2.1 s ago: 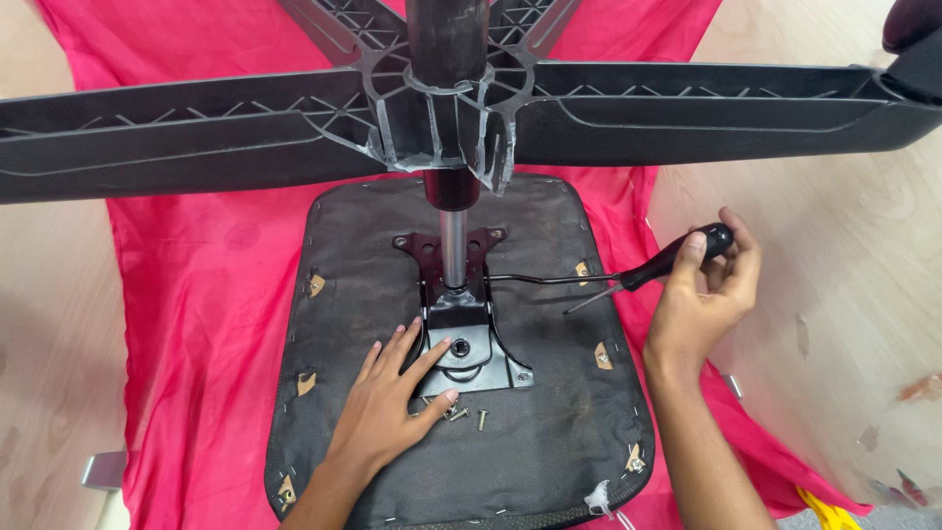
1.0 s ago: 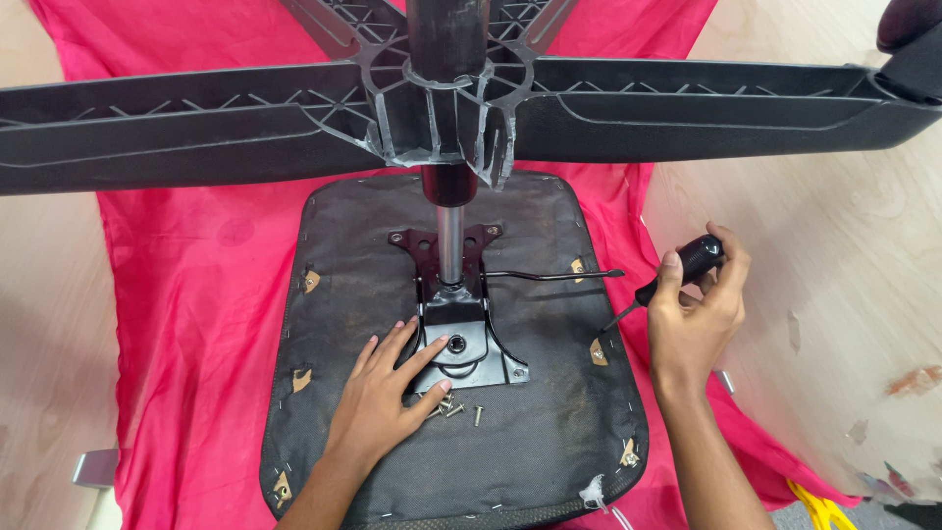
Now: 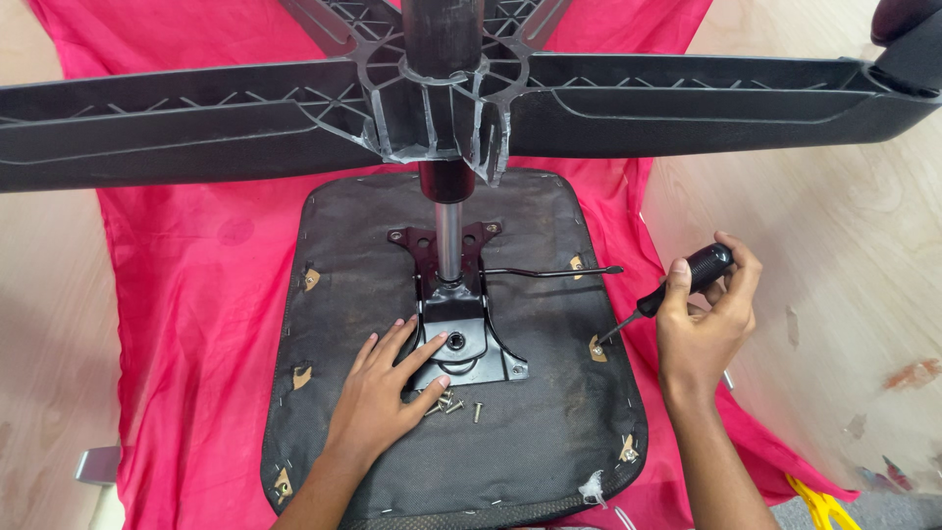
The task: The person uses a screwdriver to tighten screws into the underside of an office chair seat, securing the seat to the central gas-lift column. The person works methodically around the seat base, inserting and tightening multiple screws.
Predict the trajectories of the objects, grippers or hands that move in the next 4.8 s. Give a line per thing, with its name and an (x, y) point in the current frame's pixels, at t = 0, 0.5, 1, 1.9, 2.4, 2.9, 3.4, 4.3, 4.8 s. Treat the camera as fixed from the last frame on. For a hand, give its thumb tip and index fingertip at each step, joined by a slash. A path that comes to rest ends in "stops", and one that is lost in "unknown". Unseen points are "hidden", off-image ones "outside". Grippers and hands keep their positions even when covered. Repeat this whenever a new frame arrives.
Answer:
black-handled screwdriver: (664, 294) (664, 296) (664, 304) (654, 308) (643, 307) (636, 299) (630, 296) (625, 290) (621, 292)
right hand: (682, 261)/(723, 236) (685, 262)/(726, 237) (684, 273)/(724, 247) (662, 285)/(703, 250) (677, 276)/(661, 268) (671, 233)/(669, 254) (657, 235)/(664, 257) (657, 239)/(641, 243) (624, 262)/(631, 248)

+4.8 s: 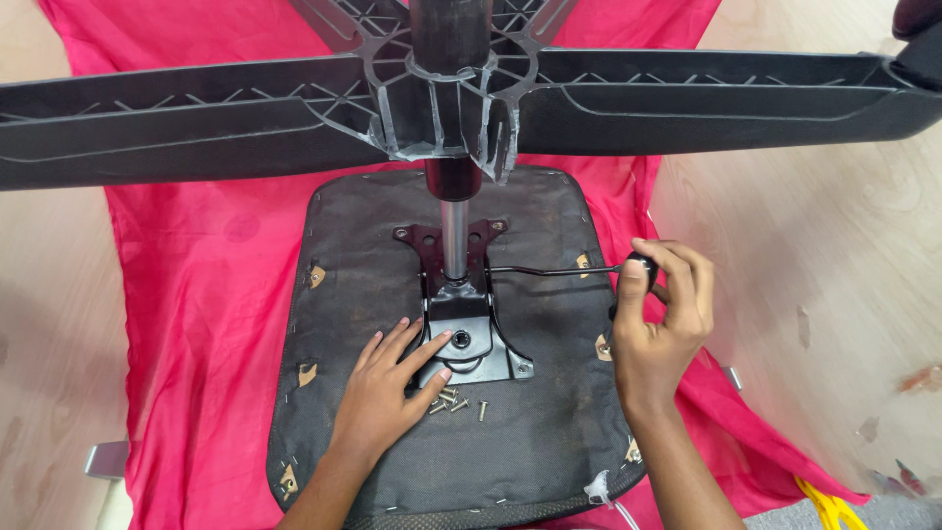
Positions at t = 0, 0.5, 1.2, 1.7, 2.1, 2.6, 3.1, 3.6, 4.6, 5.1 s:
black-handled screwdriver: (629, 290) (647, 291) (645, 288) (657, 289) stops
right hand: (632, 259)/(639, 245) (656, 248)/(674, 233) (652, 254)/(666, 241) (685, 257)/(711, 229) (681, 264)/(702, 231) (663, 259)/(684, 239) (662, 257)/(681, 236) (673, 267)/(702, 231) (669, 264)/(693, 238) (675, 271)/(708, 234)

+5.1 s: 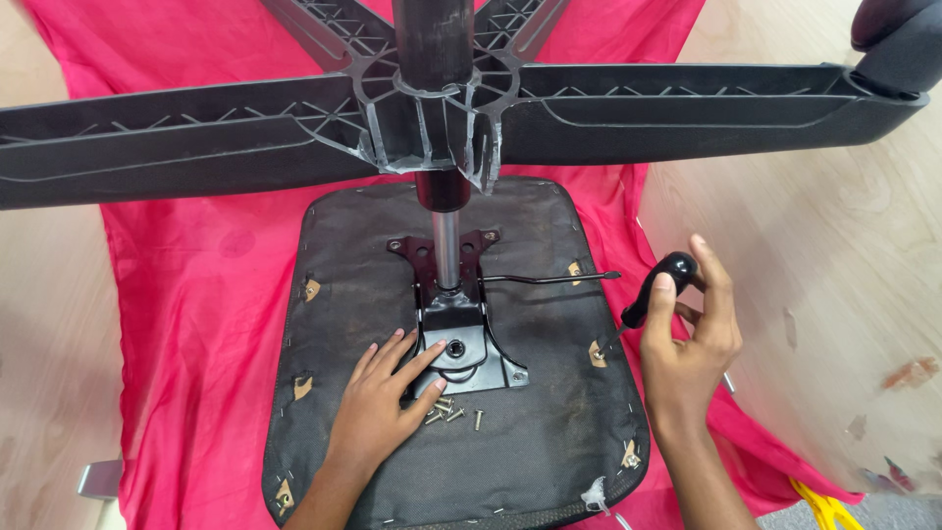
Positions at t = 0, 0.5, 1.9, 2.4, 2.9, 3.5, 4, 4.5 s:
right hand: (664, 278)/(694, 242) (673, 280)/(694, 248) (659, 275)/(685, 253) (662, 271)/(682, 250) (671, 277)/(691, 240) (653, 272)/(675, 245) stops

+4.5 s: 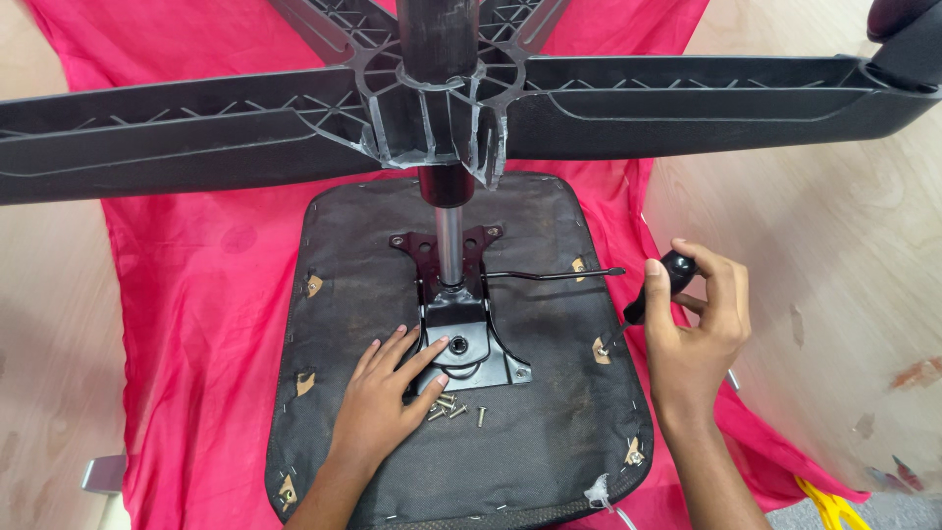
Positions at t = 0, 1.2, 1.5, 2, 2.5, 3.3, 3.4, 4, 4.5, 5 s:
right hand: (657, 260)/(678, 239) (663, 264)/(677, 242) (661, 262)/(673, 236) (653, 264)/(673, 241) (659, 260)/(674, 242) (661, 265)/(673, 249) (671, 260)/(681, 237) (678, 260)/(685, 240) (672, 269)/(684, 246) (664, 266)/(680, 250)

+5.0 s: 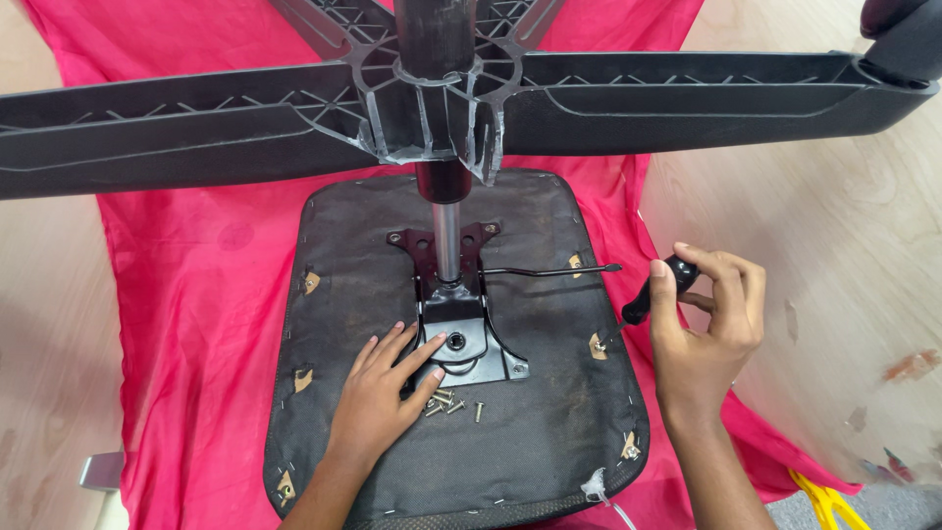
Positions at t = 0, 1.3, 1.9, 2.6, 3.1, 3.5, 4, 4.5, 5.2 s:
right hand: (664, 262)/(679, 247) (672, 256)/(681, 242) (678, 268)/(689, 243) (681, 269)/(705, 239) (676, 267)/(692, 243) (669, 259)/(694, 233) (660, 260)/(683, 241) (676, 250)/(694, 237) (667, 261)/(693, 239)

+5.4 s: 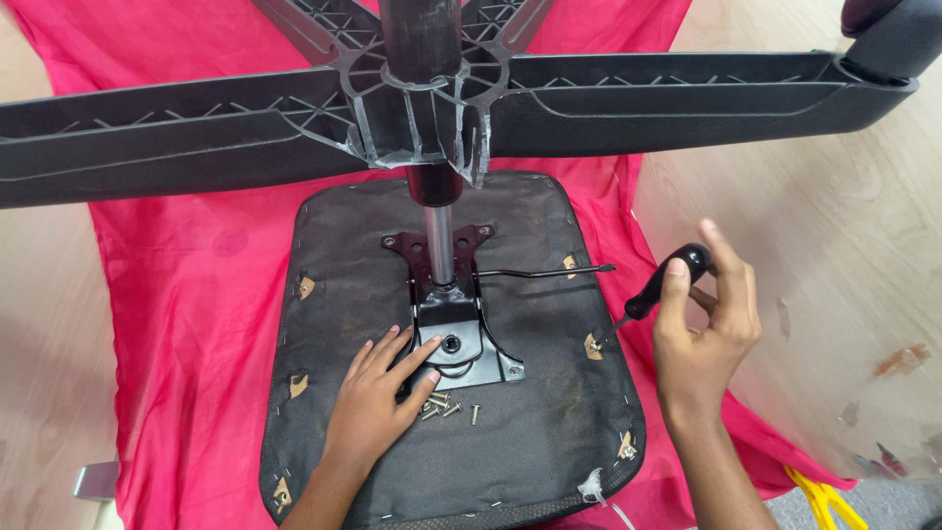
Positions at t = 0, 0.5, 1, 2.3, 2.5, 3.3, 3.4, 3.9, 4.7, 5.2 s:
right hand: (677, 261)/(701, 222) (685, 276)/(698, 238) (671, 272)/(689, 242) (671, 272)/(670, 249) (646, 265)/(665, 252) (638, 261)/(658, 244) (646, 256)/(662, 244) (652, 259)/(662, 234) (664, 266)/(676, 234) (650, 259)/(678, 236)

